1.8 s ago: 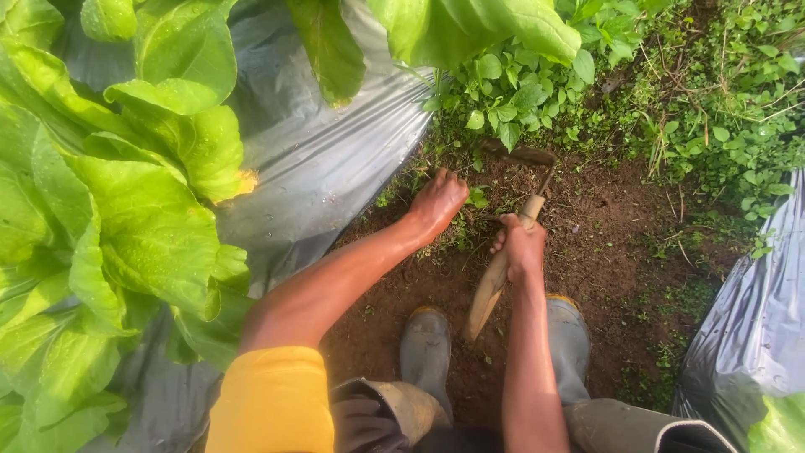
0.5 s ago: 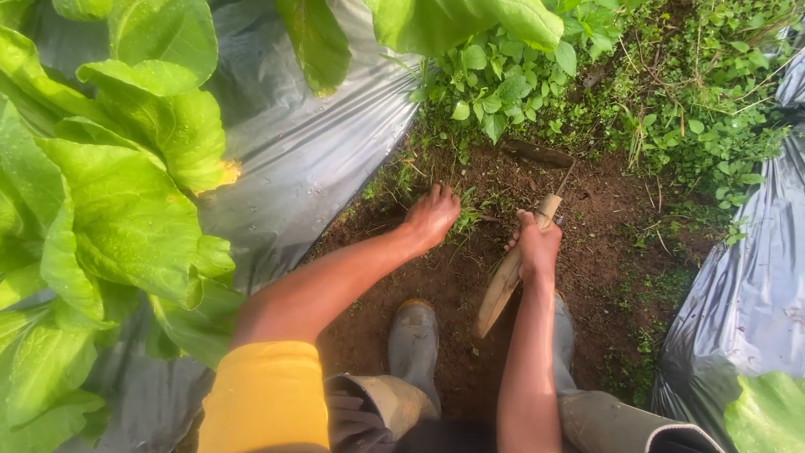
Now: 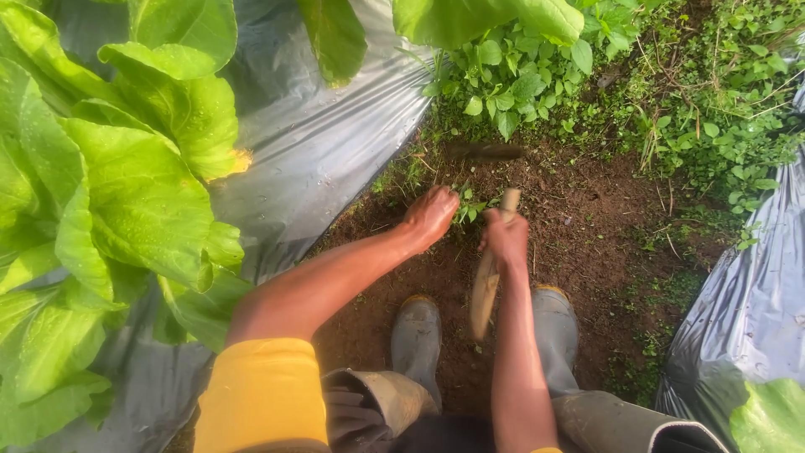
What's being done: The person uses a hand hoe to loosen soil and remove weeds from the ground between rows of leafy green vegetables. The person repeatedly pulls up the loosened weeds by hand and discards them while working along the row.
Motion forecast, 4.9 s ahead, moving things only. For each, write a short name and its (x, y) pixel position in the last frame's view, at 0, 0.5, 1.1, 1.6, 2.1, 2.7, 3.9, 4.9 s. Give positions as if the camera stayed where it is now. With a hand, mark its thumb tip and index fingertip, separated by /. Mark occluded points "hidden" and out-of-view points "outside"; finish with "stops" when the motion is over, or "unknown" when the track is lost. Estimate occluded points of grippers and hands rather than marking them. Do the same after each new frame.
hand hoe with wooden handle: (506, 218) (495, 219) (541, 217) (548, 193) (524, 197) (540, 191) (523, 218) (527, 257)
left hand: (443, 218)/(447, 212) (441, 215)/(446, 215) (465, 234)/(464, 191) (479, 160)/(474, 149) (465, 177)/(466, 178) (458, 182)/(464, 181) (480, 191)/(490, 154) (497, 216)/(503, 171)
right hand: (486, 211)/(486, 221) (478, 223)/(478, 232) (525, 209)/(527, 221) (535, 178)/(532, 192) (508, 194)/(505, 202) (525, 188)/(522, 193) (508, 224)/(505, 234) (514, 258)/(511, 267)

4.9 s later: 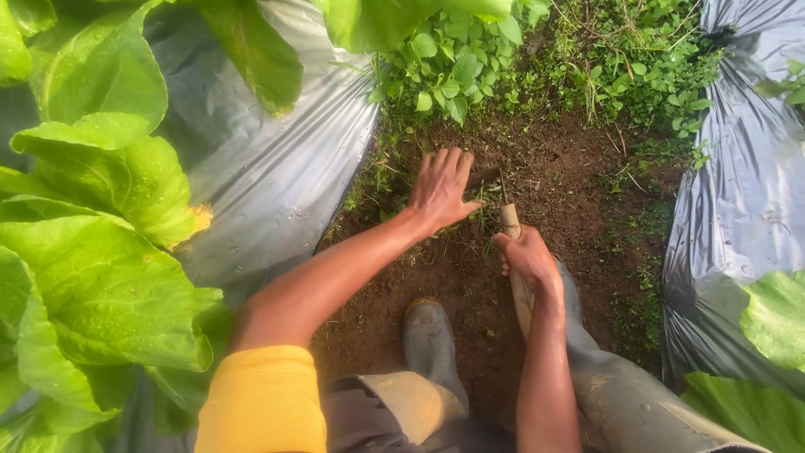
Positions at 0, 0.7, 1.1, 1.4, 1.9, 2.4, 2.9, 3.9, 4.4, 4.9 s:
hand hoe with wooden handle: (513, 233) (542, 228) (567, 201) (495, 197) (466, 200) (482, 187) (473, 187) (484, 191) stops
bunch of loose grassy weeds: (459, 226) (459, 226) (459, 226) (460, 214) (439, 212) stops
left hand: (474, 203)/(468, 158) (461, 194)/(450, 188) (450, 254)/(456, 221) (449, 233)/(454, 213) (394, 176)/(386, 199) (384, 181)/(394, 182) (381, 194)/(394, 194) (394, 186)/(392, 190) stops
right hand: (501, 237)/(502, 247) (527, 236)/(526, 242) (545, 195)/(547, 206) (475, 196)/(480, 208) (451, 207)/(453, 213) (465, 191)/(465, 195) (458, 196)/(458, 198) (470, 197)/(469, 201) stops

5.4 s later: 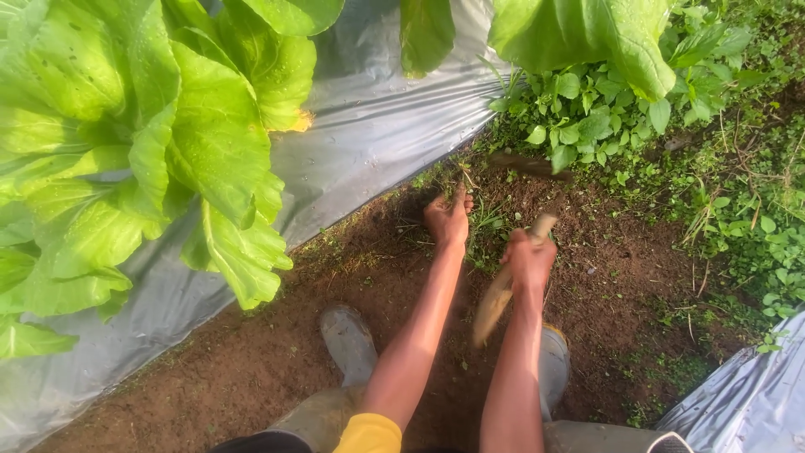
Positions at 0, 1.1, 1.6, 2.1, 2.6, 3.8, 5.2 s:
hand hoe with wooden handle: (532, 240) (530, 245) (555, 244) (541, 245) (544, 245) (547, 246) (552, 247)
left hand: (462, 187)/(465, 197) (464, 211)/(450, 213) (473, 246)/(461, 245) (424, 179)/(421, 189) (429, 194)/(431, 192) (468, 198)/(471, 208) (440, 164)/(453, 173)
right hand: (514, 238)/(512, 240) (513, 244)/(511, 244) (537, 242)/(536, 242) (523, 242)/(522, 247) (525, 243)/(525, 246) (527, 244)/(528, 248) (531, 244)/(532, 248)

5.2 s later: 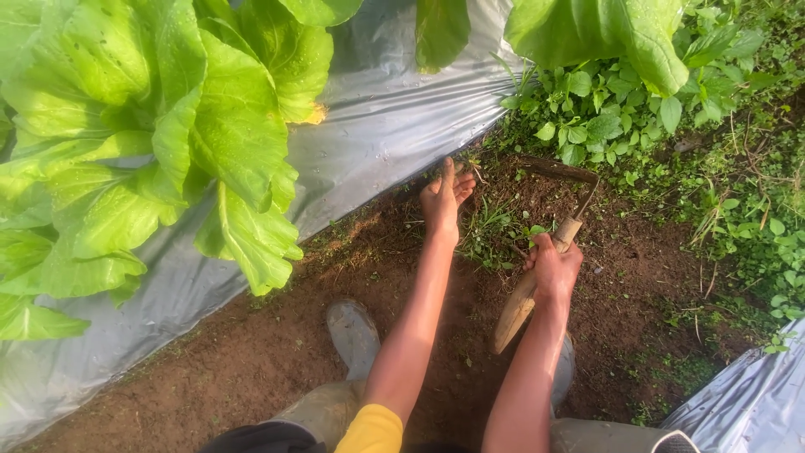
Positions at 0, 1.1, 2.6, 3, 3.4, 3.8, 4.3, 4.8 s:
hand hoe with wooden handle: (560, 243) (561, 243) (576, 251) (586, 252) (591, 251) (532, 270) (542, 277) (475, 274)
bunch of loose grassy weeds: (493, 232) (493, 232) (493, 232) (519, 223) (531, 214) (532, 214) (532, 210) (512, 215)
left hand: (450, 159)/(463, 168) (477, 165)/(483, 172) (510, 257)/(457, 185) (488, 246)/(492, 199) (493, 224)/(512, 193) (502, 233)/(507, 188) (499, 233)/(499, 188) (483, 223)/(493, 194)
right hand: (539, 240)/(540, 244) (541, 239)/(541, 244) (561, 239)/(561, 249) (571, 241)/(568, 250) (575, 241)/(572, 248) (530, 252)/(529, 258) (542, 258)/(541, 267) (476, 264)/(469, 265)

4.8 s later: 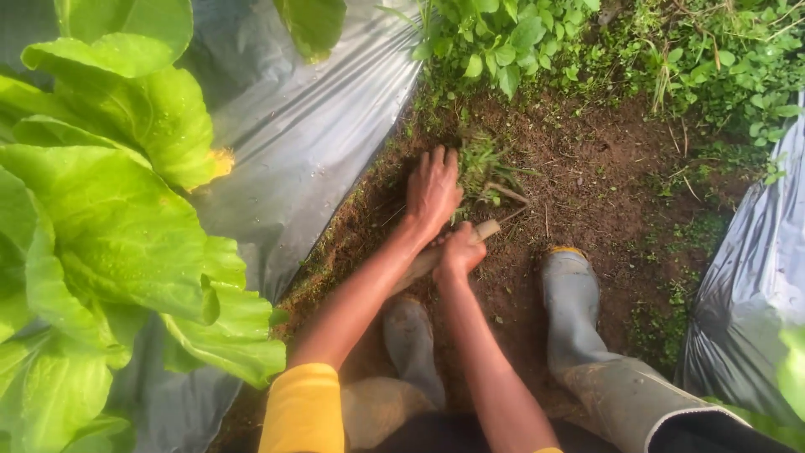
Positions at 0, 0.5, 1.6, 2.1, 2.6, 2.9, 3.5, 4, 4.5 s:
hand hoe with wooden handle: (468, 238) (498, 244) (551, 219) (480, 246) (536, 219) (564, 203) (514, 211) (558, 205) (578, 185)
bunch of loose grassy weeds: (481, 167) (492, 167) (480, 156) (461, 153) (476, 173) (461, 186) (461, 186) (482, 168) (497, 163)
left hand: (453, 186)/(449, 152) (479, 191)/(472, 150) (472, 193)/(456, 164) (441, 192)/(432, 160) (488, 204)/(455, 158) (399, 219)/(391, 227) (374, 212)/(384, 208) (465, 175)/(461, 178) (476, 166)/(466, 164)
right hand: (464, 229)/(458, 232) (490, 233)/(491, 235) (540, 206)/(542, 207) (468, 234)/(468, 236) (527, 217)/(534, 214) (549, 197)/(557, 194) (497, 205)/(504, 201) (539, 200)/(543, 199) (560, 180)/(563, 180)

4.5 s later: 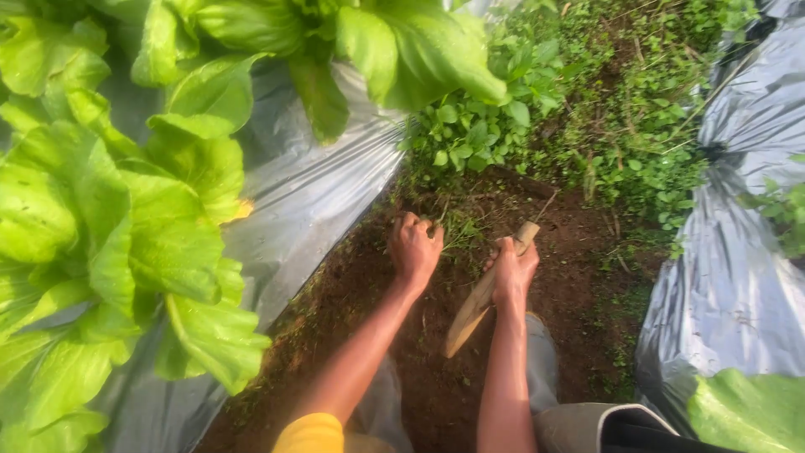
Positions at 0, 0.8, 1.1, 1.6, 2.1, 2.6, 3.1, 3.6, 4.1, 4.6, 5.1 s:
hand hoe with wooden handle: (514, 248) (556, 241) (552, 240) (559, 219) (544, 223) (536, 216) (511, 221) (509, 221) (522, 211) (518, 209) (529, 208)
bunch of loose grassy weeds: (455, 229) (439, 221) (434, 220) (421, 237) stops
left hand: (437, 229)/(430, 227) (435, 267)/(444, 257) (442, 245)/(448, 242) (520, 175)/(522, 135) (477, 196)/(471, 201) (467, 220)/(476, 220) (506, 181)/(506, 179) (504, 167)/(516, 164) (513, 173)/(511, 175) (499, 174)/(498, 177) (510, 173)/(510, 161)
right hand: (501, 243)/(503, 244) (541, 234)/(542, 235) (542, 229)/(546, 231) (543, 221)/(543, 222) (528, 234)/(529, 233) (528, 200)/(527, 210) (504, 209)/(502, 216) (507, 207)/(506, 213) (518, 198)/(518, 202) (513, 194)/(513, 198) (524, 192)/(524, 197)

